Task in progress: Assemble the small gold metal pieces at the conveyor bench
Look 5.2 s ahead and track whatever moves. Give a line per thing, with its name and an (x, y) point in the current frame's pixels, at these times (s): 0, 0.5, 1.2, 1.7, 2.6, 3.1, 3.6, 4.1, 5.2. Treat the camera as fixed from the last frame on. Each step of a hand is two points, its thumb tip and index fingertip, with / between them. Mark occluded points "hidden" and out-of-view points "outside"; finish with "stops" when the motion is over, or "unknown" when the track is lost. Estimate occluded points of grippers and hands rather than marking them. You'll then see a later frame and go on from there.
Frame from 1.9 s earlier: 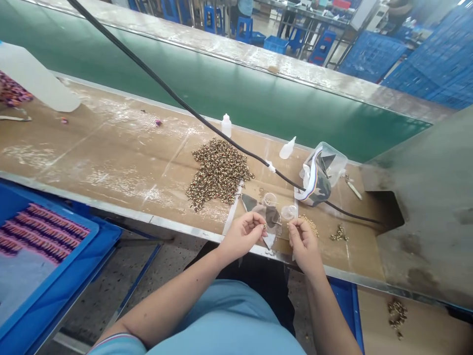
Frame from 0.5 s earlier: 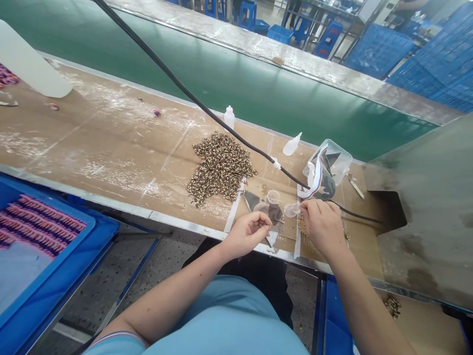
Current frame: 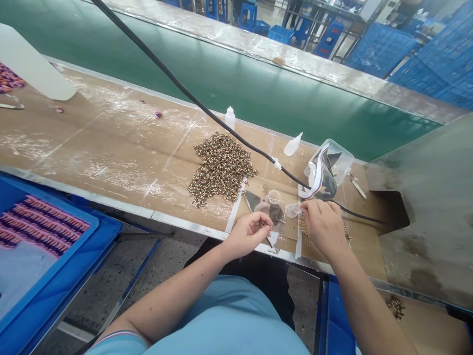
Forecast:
tiny gold metal pin: (299, 207) (299, 207) (297, 216) (279, 226) (273, 230) (273, 229) (274, 230) (274, 228) (274, 232)
right hand: (303, 207)/(303, 212) (303, 207)/(302, 213) (300, 218)/(298, 221) (285, 228)/(282, 231) (278, 229)/(275, 232) (278, 229)/(274, 232) (278, 232)/(278, 231) (278, 239)/(274, 227) (280, 235)/(276, 232)

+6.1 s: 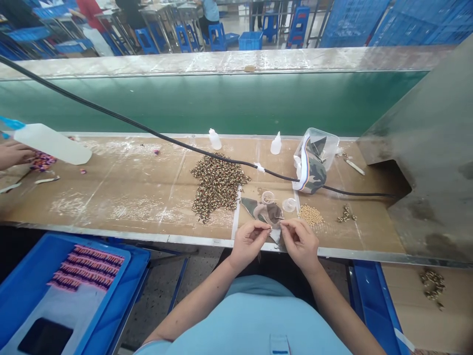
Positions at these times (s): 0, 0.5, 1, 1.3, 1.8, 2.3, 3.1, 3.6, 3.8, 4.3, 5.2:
small gold metal cap: (271, 228) (269, 230) (263, 235) (268, 235) (269, 234) (269, 235) (266, 233) (269, 230) (269, 230) (278, 235) hidden
left hand: (268, 232)/(268, 230) (269, 231)/(266, 231) (261, 239)/(262, 240) (264, 240)/(269, 241) (266, 237)/(272, 239) (265, 239)/(271, 240) (268, 233)/(261, 232) (271, 233)/(262, 231) (271, 233)/(263, 232) (277, 238)/(269, 232) (276, 236)/(270, 235)
right hand: (284, 227)/(281, 225) (287, 233)/(285, 232) (280, 239)/(274, 234) (281, 234)/(274, 232) (278, 234)/(268, 232) (281, 231)/(273, 230) (277, 237)/(271, 227) (274, 234)/(271, 234) (275, 234)/(271, 234) (289, 232)/(285, 234) (327, 222)/(322, 223)

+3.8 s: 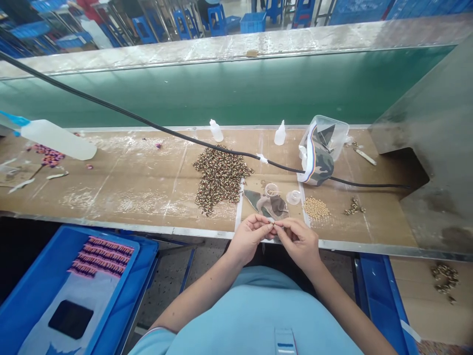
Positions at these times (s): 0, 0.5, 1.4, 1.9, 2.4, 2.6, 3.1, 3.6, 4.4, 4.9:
small gold metal cap: (273, 223) (283, 228) hidden hidden hidden hidden hidden hidden hidden hidden
tiny gold metal pin: hidden hidden (330, 213) (308, 218) (273, 220) stops
left hand: (275, 226)/(267, 224) (282, 230)/(273, 224) (281, 228)/(274, 227) stops
right hand: (280, 227)/(276, 227) (294, 224)/(290, 227) (335, 215)/(330, 215) (312, 220)/(308, 221) (279, 223)/(273, 222) stops

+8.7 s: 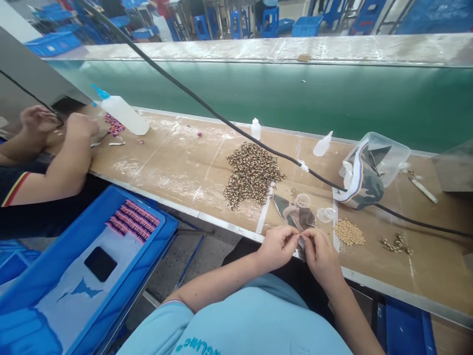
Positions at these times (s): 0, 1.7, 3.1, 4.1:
tiny gold metal pin: (300, 234) (315, 228) (333, 211) (334, 211)
small gold metal cap: hidden (258, 204) (298, 232) (299, 233)
left hand: (297, 236)/(300, 241) (253, 208)/(258, 208) (304, 235)/(298, 232) (304, 236)/(298, 232)
right hand: (305, 237)/(301, 238) (318, 232)/(315, 233) (336, 211)/(336, 216) (336, 212)/(335, 216)

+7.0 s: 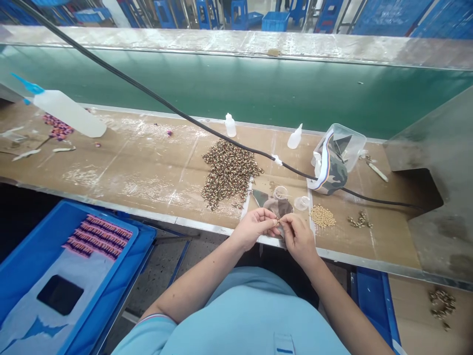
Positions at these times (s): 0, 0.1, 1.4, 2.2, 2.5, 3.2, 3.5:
small gold metal cap: (277, 223) (278, 223) (277, 227) (277, 224) (250, 209) (252, 204) (254, 204)
left hand: (282, 222)/(274, 219) (282, 222)/(274, 220) (275, 227)/(275, 227) (274, 226)/(273, 226) (250, 212)/(247, 210) (248, 207)/(253, 209) (251, 205)/(254, 207)
right hand: (284, 222)/(280, 225) (284, 222)/(280, 226) (284, 229)/(280, 225) (284, 228)/(280, 225) (268, 222)/(266, 214) (268, 206)/(257, 201) (267, 206)/(256, 203)

